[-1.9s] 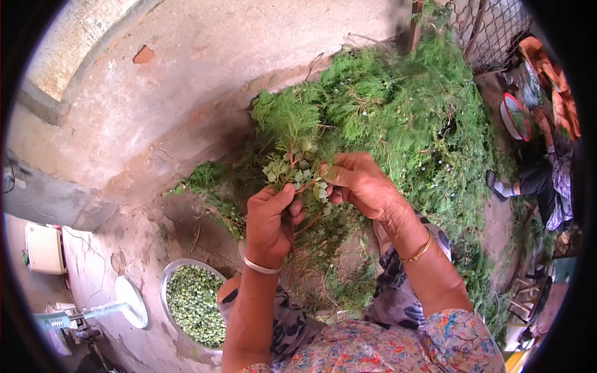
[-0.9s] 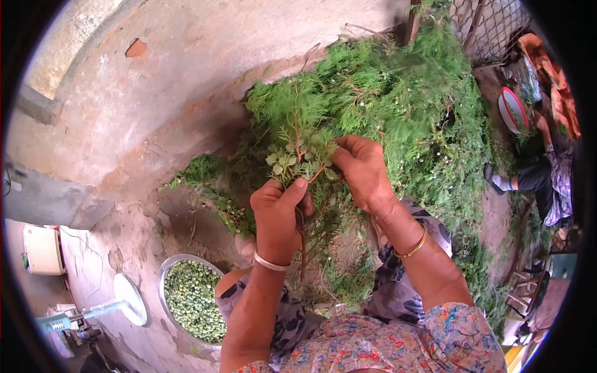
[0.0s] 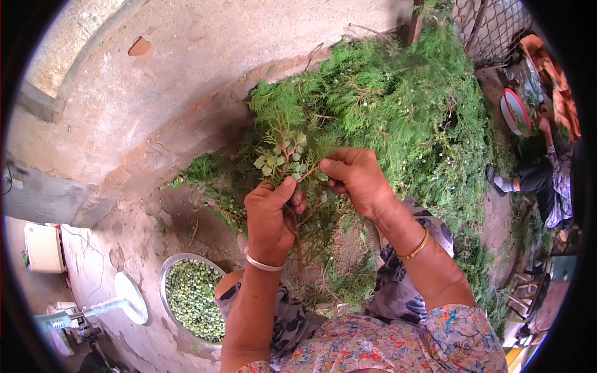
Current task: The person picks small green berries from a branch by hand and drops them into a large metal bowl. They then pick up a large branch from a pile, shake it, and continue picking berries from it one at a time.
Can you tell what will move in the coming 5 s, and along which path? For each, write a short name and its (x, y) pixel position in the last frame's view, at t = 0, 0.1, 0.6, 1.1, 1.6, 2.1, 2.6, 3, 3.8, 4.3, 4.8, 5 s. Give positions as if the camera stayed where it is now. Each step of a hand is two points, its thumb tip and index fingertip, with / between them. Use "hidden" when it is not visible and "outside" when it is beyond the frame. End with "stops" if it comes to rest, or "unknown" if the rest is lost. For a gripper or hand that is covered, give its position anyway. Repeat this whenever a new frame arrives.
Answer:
cypress branch with green berries: (287, 160) (291, 160) (279, 162) (294, 161) (294, 162) (304, 165) (297, 165) (280, 159) (294, 160) (307, 162) (310, 164) (312, 164)
handful of green berries: hidden hidden (329, 185) (333, 185) (338, 186) (342, 187) (342, 172) (342, 161) (353, 163) (346, 182) stops
left hand: (292, 178)/(289, 186) (297, 180)/(294, 188) (281, 179)/(274, 193) (295, 180)/(295, 189) (291, 183)/(296, 184) (304, 184)/(312, 185) (307, 186)/(308, 188) (286, 180)/(288, 194) (295, 180)/(300, 185) (305, 182)/(310, 184) (310, 184)/(317, 180) (310, 184)/(317, 181)
right hand: (321, 161)/(322, 169) (325, 161)/(328, 163) (318, 166)/(317, 176) (349, 143)/(346, 146) (324, 169)/(320, 169) (326, 170)/(321, 180) (322, 180)/(318, 181) (344, 149)/(334, 149) (342, 149)/(337, 150) (330, 168)/(327, 167) (328, 165)/(320, 153) (324, 165)/(320, 160)

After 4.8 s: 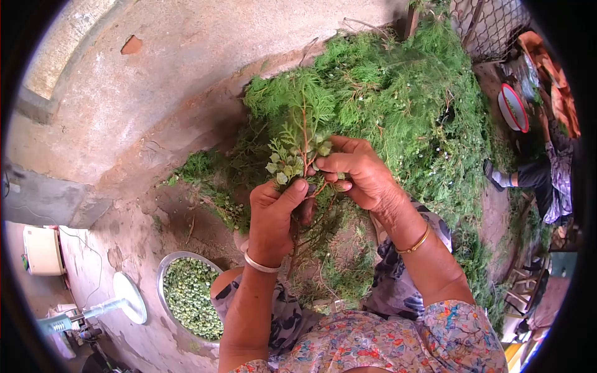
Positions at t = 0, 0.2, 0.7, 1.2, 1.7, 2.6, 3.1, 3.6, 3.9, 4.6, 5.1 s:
cypress branch with green berries: (303, 159) (305, 160) (303, 158) (286, 162) (289, 160) (308, 157) (271, 170) (264, 174) (260, 176) (251, 168) (295, 163)
handful of green berries: (340, 176) (339, 176) (347, 149) (354, 124) (343, 162) (349, 160) (354, 140) (145, 272) (128, 318) hidden hidden
left hand: (304, 181)/(311, 176) (304, 181)/(311, 178) (296, 179)/(306, 178) (283, 184)/(289, 187) (287, 180)/(294, 186) (304, 182)/(311, 187) (281, 185)/(286, 194) (272, 176)/(277, 178) (274, 186)/(273, 202) (271, 192)/(273, 188) (292, 193)/(297, 194)
right hand: (321, 161)/(314, 149) (318, 160)/(314, 155) (315, 163)/(316, 159) (348, 134)/(347, 131) (327, 139)/(327, 143) (334, 131)/(336, 138) (357, 113)/(343, 122) (122, 255)/(130, 253) (104, 303)/(122, 303) (304, 149)/(296, 144) (312, 156)/(318, 149)

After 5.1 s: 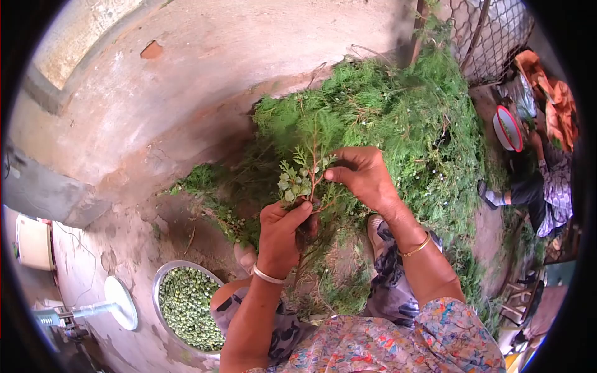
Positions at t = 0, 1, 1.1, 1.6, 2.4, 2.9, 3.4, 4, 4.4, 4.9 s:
cypress branch with green berries: (311, 178) (323, 179) (327, 181) (331, 184) (329, 185) (326, 185) (321, 180) (327, 186) (321, 187) (331, 192)
handful of green berries: hidden hidden hidden hidden hidden hidden (360, 181) (352, 178) (347, 176) (342, 203)
left hand: (307, 205)/(311, 206) (311, 206)/(318, 208) (316, 207)/(324, 206) (320, 211)/(326, 208) (319, 211)/(321, 211) (314, 211)/(315, 211) (312, 206)/(314, 207) (319, 210)/(320, 211) (310, 207)/(314, 206) (317, 205)/(327, 201)
right hand: (325, 173)/(330, 167) (346, 170)/(334, 167) (344, 170)/(331, 166) (350, 174)/(350, 191) (340, 178)/(333, 171) (358, 161)/(353, 154) (350, 154)/(338, 161) (344, 164)/(344, 165) (344, 159)/(336, 166) (332, 188)/(319, 181)

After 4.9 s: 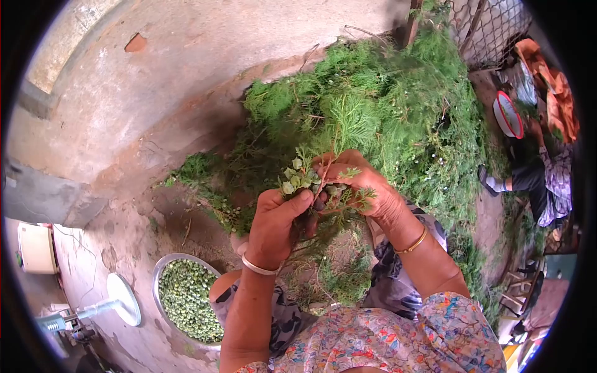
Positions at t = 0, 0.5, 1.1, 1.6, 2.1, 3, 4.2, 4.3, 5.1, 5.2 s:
cypress branch with green berries: (323, 180) (319, 185) (315, 181) (304, 175) (320, 180) (338, 190) (340, 194) (333, 190) (336, 182) (335, 181)
handful of green berries: (336, 191) hidden hidden (336, 173) (340, 184) hidden hidden hidden hidden hidden
left hand: (307, 195)/(318, 189) (308, 198)/(316, 193) (305, 192)/(313, 189) (286, 191)/(294, 189) (300, 199)/(311, 190) (317, 207)/(327, 202) (319, 207)/(321, 210) (314, 208)/(318, 208) (316, 199)/(325, 194) (317, 198)/(324, 195)
right hand: (324, 175)/(311, 168) (312, 177)/(315, 182) (308, 176)/(314, 181) (329, 161)/(319, 153) (326, 150)/(313, 167) (323, 158)/(307, 179) (309, 164)/(313, 171) (322, 161)/(316, 167) (316, 171)/(313, 166) (314, 170)/(313, 166)

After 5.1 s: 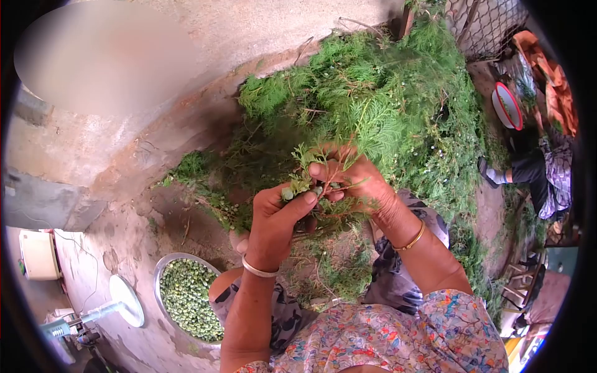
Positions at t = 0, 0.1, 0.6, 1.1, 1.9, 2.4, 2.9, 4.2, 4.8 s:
cypress branch with green berries: (331, 178) (331, 177) (318, 173) (250, 164) (201, 189) (189, 193) (259, 186) (316, 188) (312, 200)
handful of green berries: hidden hidden hidden (368, 148) (142, 338) hidden hidden hidden hidden
left hand: (311, 196)/(320, 191) (312, 195)/(319, 192) (304, 192)/(312, 185) (245, 178)/(255, 173) (229, 195)/(225, 227) (227, 207)/(231, 212) (273, 213)/(279, 199) (308, 203)/(306, 195) (301, 207)/(307, 196)
right hand: (310, 167)/(308, 161) (308, 166)/(307, 162) (317, 164)/(317, 159) (375, 129)/(353, 130) (113, 318)/(133, 319) (132, 297)/(131, 284) (269, 192)/(269, 186) (314, 173)/(314, 176) (308, 187)/(306, 187)

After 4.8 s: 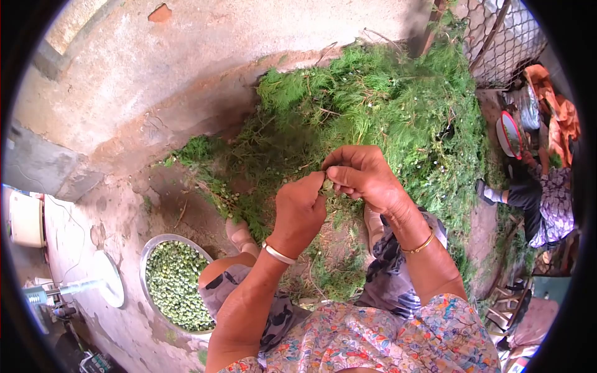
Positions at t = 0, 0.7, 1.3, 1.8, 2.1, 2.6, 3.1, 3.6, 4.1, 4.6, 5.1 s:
cypress branch with green berries: (330, 185) (328, 174) (328, 173) (302, 145) (286, 145) (310, 169) (319, 161) (323, 159) (329, 161) (338, 168) (325, 164)
handful of green berries: hidden (348, 169) (360, 162) (369, 157) hidden hidden hidden (390, 141) hidden hidden hidden
left hand: (317, 192)/(325, 182) (323, 184)/(329, 179) (335, 189)/(332, 182) (305, 165)/(307, 166) (284, 153)/(288, 152) (291, 158)/(276, 152) (332, 185)/(320, 180) (334, 182)/(319, 185) (342, 190)/(329, 191) (344, 195)/(334, 195) (331, 187)/(324, 196)
right hand: (331, 170)/(327, 171) (344, 158)/(337, 159) (331, 168)/(333, 172) (375, 130)/(366, 144) (330, 162)/(335, 181) (338, 159)/(338, 163) (340, 154)/(342, 156) (384, 122)/(379, 130) (348, 135)/(347, 157) (375, 118)/(379, 138) (346, 151)/(346, 151)

